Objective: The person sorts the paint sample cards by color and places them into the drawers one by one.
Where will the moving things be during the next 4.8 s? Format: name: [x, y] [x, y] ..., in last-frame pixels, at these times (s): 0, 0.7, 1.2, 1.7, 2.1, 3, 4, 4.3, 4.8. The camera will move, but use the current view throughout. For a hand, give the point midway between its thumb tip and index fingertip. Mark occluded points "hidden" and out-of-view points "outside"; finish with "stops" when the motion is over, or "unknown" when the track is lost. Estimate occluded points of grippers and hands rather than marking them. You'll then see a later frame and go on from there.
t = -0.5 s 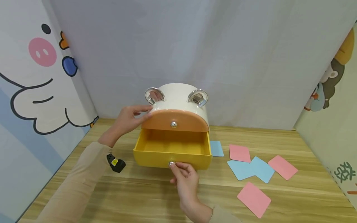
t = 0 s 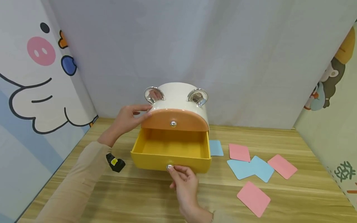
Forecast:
blue paint sample card: [241, 168] [241, 168] [241, 168] [241, 168] [241, 168] [240, 168] [244, 167] [241, 155] [223, 133]
right hand: [170, 163] [171, 167] [177, 172] [213, 168] [236, 158] [235, 168] [247, 159] [244, 148] [227, 125]

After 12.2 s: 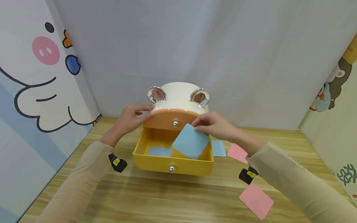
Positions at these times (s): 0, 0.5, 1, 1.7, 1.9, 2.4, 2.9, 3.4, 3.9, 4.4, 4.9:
blue paint sample card: [191, 142] [185, 150] [182, 152] stops
blue paint sample card: [219, 149] [219, 149] [219, 149] [219, 149] [219, 149] [218, 147] [217, 149] [221, 145] [236, 134] [224, 133] [193, 144]
right hand: [191, 128] [180, 140] [183, 135] [222, 133] [218, 140] [211, 145] [211, 149] [219, 144] [232, 134] [222, 134] [192, 143]

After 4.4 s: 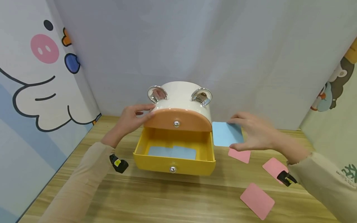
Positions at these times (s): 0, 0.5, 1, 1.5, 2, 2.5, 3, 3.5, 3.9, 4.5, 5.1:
yellow drawer: [175, 154] [175, 154] [175, 154] [175, 154] [175, 154] [175, 154] [175, 154] [174, 154] [175, 149] [177, 141] [178, 138]
blue paint sample card: [228, 134] [196, 145] [189, 146] [187, 153] [187, 153] [187, 153] [187, 153] [187, 153] [187, 153] hidden hidden
right hand: [223, 134] [193, 143] [188, 143] [202, 141] [203, 161] [183, 179] [172, 171] [171, 167] [174, 158] [175, 145] [178, 142]

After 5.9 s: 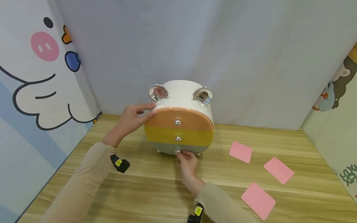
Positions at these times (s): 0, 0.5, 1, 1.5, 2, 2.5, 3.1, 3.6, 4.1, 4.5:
gray-green drawer: [178, 149] [178, 149] [178, 151] [177, 158] [177, 161] stops
right hand: [177, 149] [176, 149] [175, 153] [174, 164] [174, 171] [175, 173] [206, 175] [250, 186] [250, 198] [249, 194]

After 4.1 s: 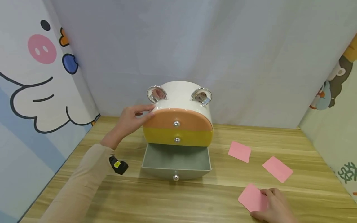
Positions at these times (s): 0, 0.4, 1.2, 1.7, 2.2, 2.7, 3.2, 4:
pink paint sample card: [254, 200] [252, 200] [234, 163] [196, 152] [178, 159] [178, 163] stops
right hand: [249, 197] [248, 194] [234, 154] [199, 144] [182, 149] [182, 147] [214, 145] [237, 149]

